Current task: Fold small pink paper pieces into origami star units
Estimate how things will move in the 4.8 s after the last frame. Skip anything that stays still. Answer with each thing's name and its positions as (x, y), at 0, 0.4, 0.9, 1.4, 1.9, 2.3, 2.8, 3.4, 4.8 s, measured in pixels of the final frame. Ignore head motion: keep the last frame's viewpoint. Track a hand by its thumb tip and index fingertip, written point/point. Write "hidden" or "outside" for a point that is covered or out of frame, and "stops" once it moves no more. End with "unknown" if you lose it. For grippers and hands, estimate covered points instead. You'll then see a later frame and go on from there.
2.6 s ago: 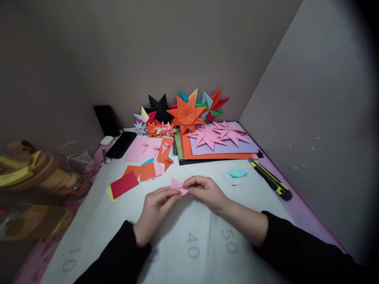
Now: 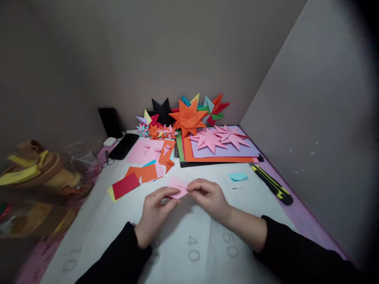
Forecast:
small pink folded paper: (179, 189) (178, 187) (177, 190) (183, 200) (182, 197) (182, 198) (183, 201) (186, 205) (184, 195)
left hand: (178, 198)/(179, 193) (179, 194)/(179, 197) (179, 194)/(172, 201) (182, 196)/(183, 202) (182, 193)/(182, 203) (181, 195)/(182, 203) (183, 197)/(183, 205) (185, 201)/(185, 208) (184, 199)/(183, 212)

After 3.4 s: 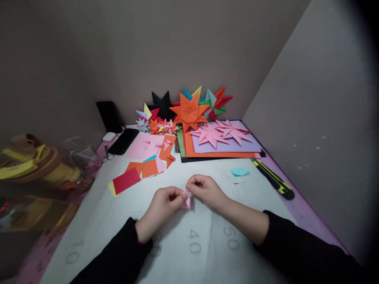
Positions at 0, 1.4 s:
small pink folded paper: (187, 200) (185, 190)

